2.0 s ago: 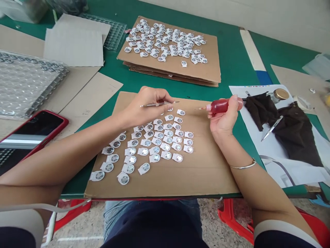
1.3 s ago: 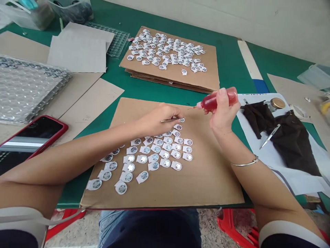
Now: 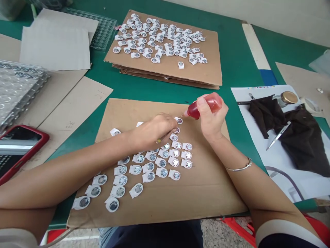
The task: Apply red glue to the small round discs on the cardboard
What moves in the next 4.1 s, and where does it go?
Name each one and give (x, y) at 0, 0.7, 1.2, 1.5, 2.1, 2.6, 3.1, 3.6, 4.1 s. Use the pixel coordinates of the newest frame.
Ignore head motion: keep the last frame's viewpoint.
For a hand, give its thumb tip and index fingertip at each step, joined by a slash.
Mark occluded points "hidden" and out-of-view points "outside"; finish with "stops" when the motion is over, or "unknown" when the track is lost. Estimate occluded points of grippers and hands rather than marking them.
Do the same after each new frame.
red glue squeeze bottle: (208, 105) (199, 109) (199, 109) (199, 108) (201, 108) (202, 109) (201, 113) (205, 119) (208, 120)
thin metal pick tool: (164, 136) (165, 149) (166, 148) (166, 148) (166, 147) (165, 146) (165, 142) (165, 136) (166, 136)

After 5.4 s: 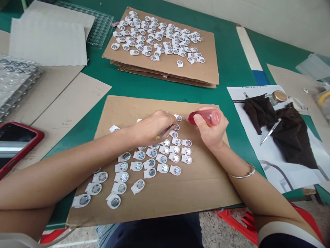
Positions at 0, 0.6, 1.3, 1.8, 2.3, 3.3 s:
red glue squeeze bottle: (205, 118) (204, 118) (205, 117) (203, 116) (202, 117) (224, 105)
thin metal pick tool: (165, 132) (165, 129) (163, 127) (162, 124) (162, 122) (151, 102)
left hand: (172, 129)/(175, 131) (175, 127)/(174, 130) (175, 126)/(175, 129) (175, 125)/(175, 126) (176, 124)/(174, 126) (170, 104)/(170, 102)
right hand: (194, 117)/(199, 112) (194, 117)/(199, 113) (196, 115)/(199, 112) (195, 115)/(197, 112) (193, 116)/(196, 112) (242, 94)/(227, 101)

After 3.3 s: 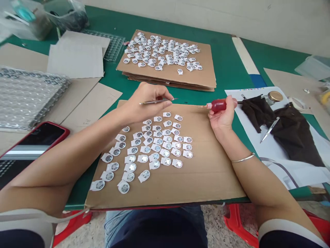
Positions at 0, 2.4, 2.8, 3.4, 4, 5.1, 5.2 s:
red glue squeeze bottle: (221, 105) hidden (218, 111) (221, 109) (220, 111) (230, 109) (231, 106)
thin metal pick tool: (155, 102) (88, 115) (87, 112) (89, 107) (88, 109) (100, 110) (125, 123)
left hand: (171, 103)/(171, 102) (110, 111)/(111, 111) (112, 107)/(111, 106) (112, 103)/(113, 103) (107, 109)/(111, 109) (127, 109)/(126, 107) (146, 125)/(144, 120)

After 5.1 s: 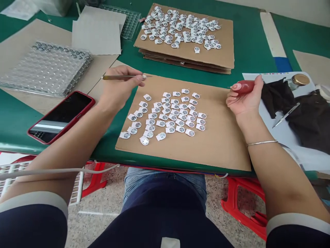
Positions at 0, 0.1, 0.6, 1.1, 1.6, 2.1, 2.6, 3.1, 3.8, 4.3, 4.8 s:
red glue squeeze bottle: (245, 87) (247, 82) (222, 93) (220, 95) (211, 100) (199, 111) (198, 112) (196, 112) (196, 111) (197, 111) (198, 109)
thin metal pick tool: (123, 76) (144, 89) (165, 142) (166, 144) (168, 156) (172, 159) stops
left hand: (145, 78)/(144, 77) (163, 92)/(161, 89) (176, 137)/(177, 137) (177, 138)/(177, 139) (176, 142)/(176, 145) stops
right hand: (259, 76)/(241, 86) (262, 70)/(243, 81) (238, 75)/(215, 91) (233, 80)/(214, 95) (208, 92)/(205, 101) (187, 110)/(190, 110) (185, 111)/(189, 111) (184, 112)/(188, 113) (184, 111)/(189, 111) (185, 110)/(189, 110) (187, 107)/(192, 108)

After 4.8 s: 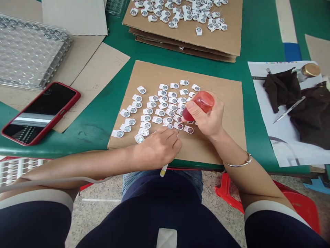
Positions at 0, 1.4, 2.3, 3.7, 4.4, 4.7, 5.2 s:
red glue squeeze bottle: (199, 106) (234, 122) (212, 133) (210, 135) (209, 135) (208, 135) (205, 135)
thin metal pick tool: (168, 159) (166, 117) (163, 117) stops
left hand: (175, 144)/(174, 146) (174, 125)/(175, 128) stops
right hand: (186, 104)/(191, 105) (223, 119)/(231, 105) (200, 129)/(209, 124) (198, 131)/(208, 126) (199, 131)/(207, 126) (198, 131)/(205, 126) (195, 132)/(203, 125)

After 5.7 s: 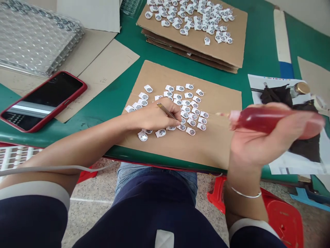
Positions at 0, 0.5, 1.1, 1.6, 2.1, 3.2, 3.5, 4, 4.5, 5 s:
red glue squeeze bottle: (276, 122) (242, 93) (230, 95) (205, 105) (203, 106) (205, 103) (206, 104) stops
thin metal pick tool: (169, 113) (166, 118) (168, 131) (176, 150) (175, 152) (174, 149) (171, 143) (171, 131) stops
left hand: (177, 124)/(179, 125) (177, 120)/(179, 123) (178, 126)/(179, 131) (182, 133)/(177, 137) (181, 134)/(177, 137) (178, 131)/(177, 136) (176, 131)/(175, 134) (180, 126)/(181, 128) stops
right hand: (295, 114)/(262, 110) (248, 80)/(235, 89) (230, 85)/(221, 92) (195, 102)/(198, 102) (192, 102)/(196, 103) (195, 100)/(200, 100) (194, 100)/(201, 101) (192, 103)/(201, 102) (193, 103)/(201, 103) (191, 105)/(199, 104)

